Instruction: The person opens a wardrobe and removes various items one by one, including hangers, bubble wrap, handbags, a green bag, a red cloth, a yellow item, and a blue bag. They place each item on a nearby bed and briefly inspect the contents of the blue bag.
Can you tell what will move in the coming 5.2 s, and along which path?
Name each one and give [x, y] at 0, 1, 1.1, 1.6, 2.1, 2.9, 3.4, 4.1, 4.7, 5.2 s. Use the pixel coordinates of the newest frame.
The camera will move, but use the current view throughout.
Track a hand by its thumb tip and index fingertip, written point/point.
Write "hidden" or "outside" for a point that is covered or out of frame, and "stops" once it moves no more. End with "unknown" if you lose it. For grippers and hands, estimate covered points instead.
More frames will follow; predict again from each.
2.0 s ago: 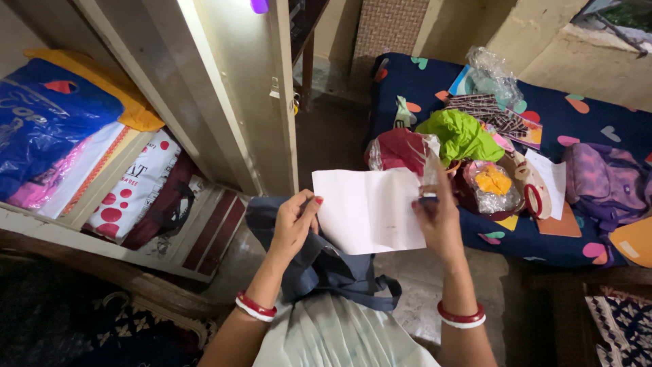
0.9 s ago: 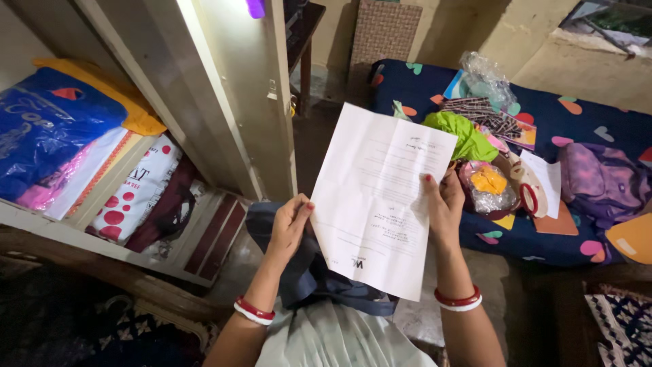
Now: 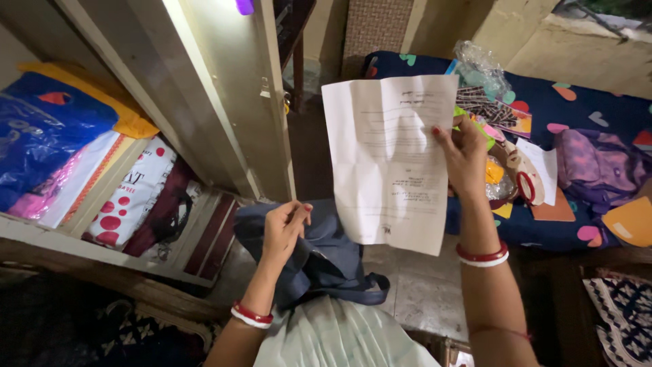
white printed paper sheet: [391, 161] [371, 191] [381, 163] [358, 164] [367, 202] [310, 195] [372, 200] [326, 129] [359, 109] [310, 153]
navy blue tote bag: [318, 253] [324, 253] [323, 253] [317, 260] [308, 263] [291, 244] [272, 218] [285, 197] [291, 188] [276, 180]
left hand: [309, 205]/[308, 220] [330, 201]/[334, 206] [331, 200]/[333, 207] [321, 204]/[322, 216] [309, 204]/[309, 220] [303, 197]/[309, 200] [286, 143]/[292, 166] [276, 162]/[249, 112] [256, 145]/[285, 133] [267, 140]/[293, 123]
right hand: [437, 128]/[440, 130] [480, 147]/[420, 156] [452, 146]/[408, 139] [395, 175]/[390, 166] [396, 176]/[390, 177] [317, 192]/[313, 170] [360, 208]/[363, 193] [334, 154]/[335, 135] [364, 137]/[367, 115] [331, 174]/[327, 155]

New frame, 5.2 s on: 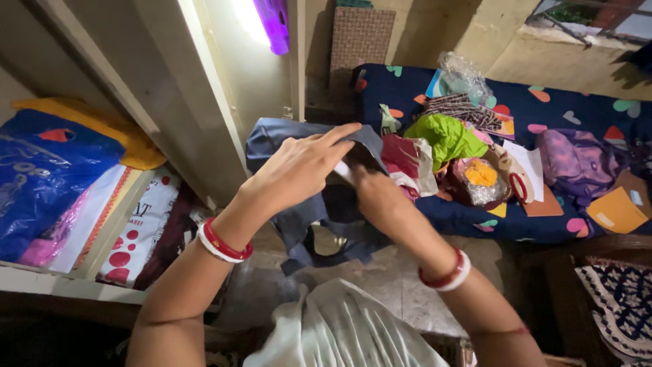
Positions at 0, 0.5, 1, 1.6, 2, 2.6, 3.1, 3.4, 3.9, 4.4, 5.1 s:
navy blue tote bag: [321, 202] [319, 215] [315, 206] [313, 225] [312, 227] [328, 230] [331, 225] [334, 231] [339, 228] [347, 209] [359, 208]
left hand: [321, 167]/[345, 149] [314, 167]/[342, 150] [315, 182]/[346, 164] [306, 189]/[335, 167] [298, 189]/[332, 168] [312, 196]/[333, 186] [352, 182]/[346, 157] [360, 188]/[366, 150] [357, 192]/[387, 160] [330, 153]/[346, 109] [334, 152]/[342, 142]
right hand: [367, 190]/[360, 172] [336, 212]/[332, 202] [324, 178]/[330, 154] [322, 198]/[322, 177] [354, 264]/[338, 243] [375, 226]/[359, 199] [380, 207]/[369, 190] [388, 213]/[376, 190] [396, 205]/[384, 184] [392, 159]/[394, 143] [393, 206]/[392, 194]

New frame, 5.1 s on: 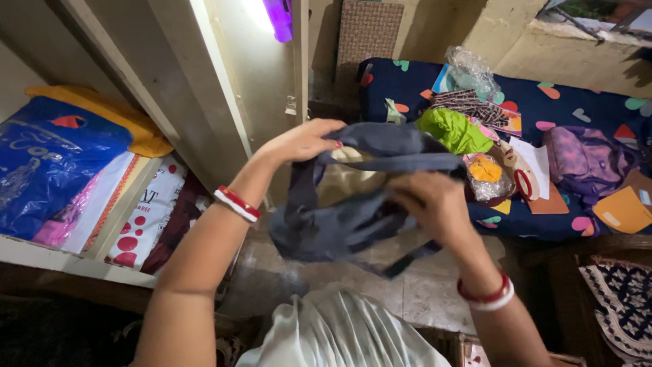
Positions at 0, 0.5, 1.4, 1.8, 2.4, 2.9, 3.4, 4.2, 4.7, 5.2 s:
navy blue tote bag: [362, 202] [363, 211] [380, 166] [388, 177] [388, 196] [366, 213] [376, 221] [410, 189] [391, 200] [384, 194]
left hand: [338, 145]/[346, 135] [362, 171]/[363, 162] [338, 162]/[348, 160] [360, 191]/[347, 150] [347, 165]/[343, 142] [369, 185]/[352, 166] [366, 162]/[368, 170] [348, 180]/[334, 158] [324, 180]/[349, 176] [306, 166]/[336, 163]
right hand: [395, 200]/[394, 188] [373, 156]/[372, 148] [424, 199]/[428, 185] [429, 201]/[434, 194] [449, 197]/[448, 191] [407, 217]/[407, 208] [467, 172]/[455, 162] [458, 126]/[448, 131] [551, 74]/[533, 94] [615, 112]/[598, 128]

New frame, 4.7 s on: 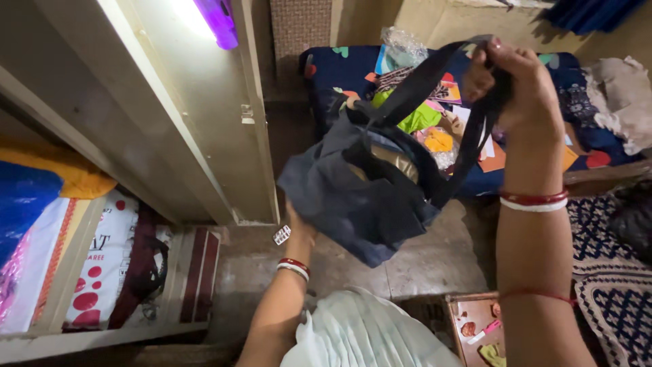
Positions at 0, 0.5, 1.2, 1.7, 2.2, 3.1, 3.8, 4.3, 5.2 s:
navy blue tote bag: [365, 189] [356, 183] [372, 200] [365, 194] [349, 202] [340, 222] [377, 229] [414, 243] [386, 215]
left hand: [291, 180]/[315, 171] [270, 170]/[300, 161] [314, 186]/[323, 180] [301, 173]/[318, 173] [287, 176]/[307, 172] [273, 201]/[286, 198] [307, 206]/[299, 212] [375, 199]/[359, 162] [350, 173]/[348, 164]
right hand: [496, 44]/[483, 65] [548, 71]/[537, 88] [501, 111]/[489, 116] [567, 111]/[560, 117] [521, 162]/[491, 156] [409, 247]/[411, 219] [410, 240]/[414, 231] [489, 258]/[493, 251] [442, 222]/[443, 208]

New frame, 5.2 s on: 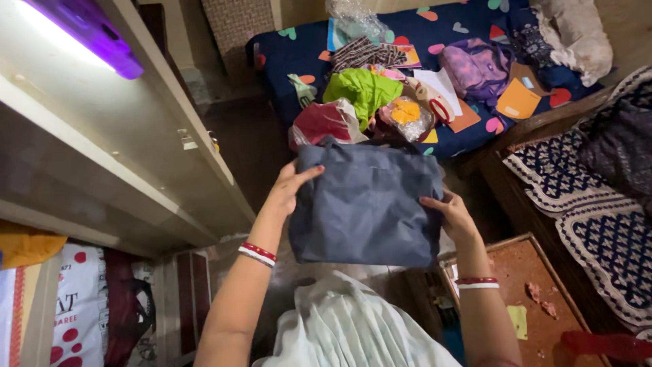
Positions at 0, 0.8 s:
left hand: [321, 171]/[318, 161] [315, 155]/[324, 155]

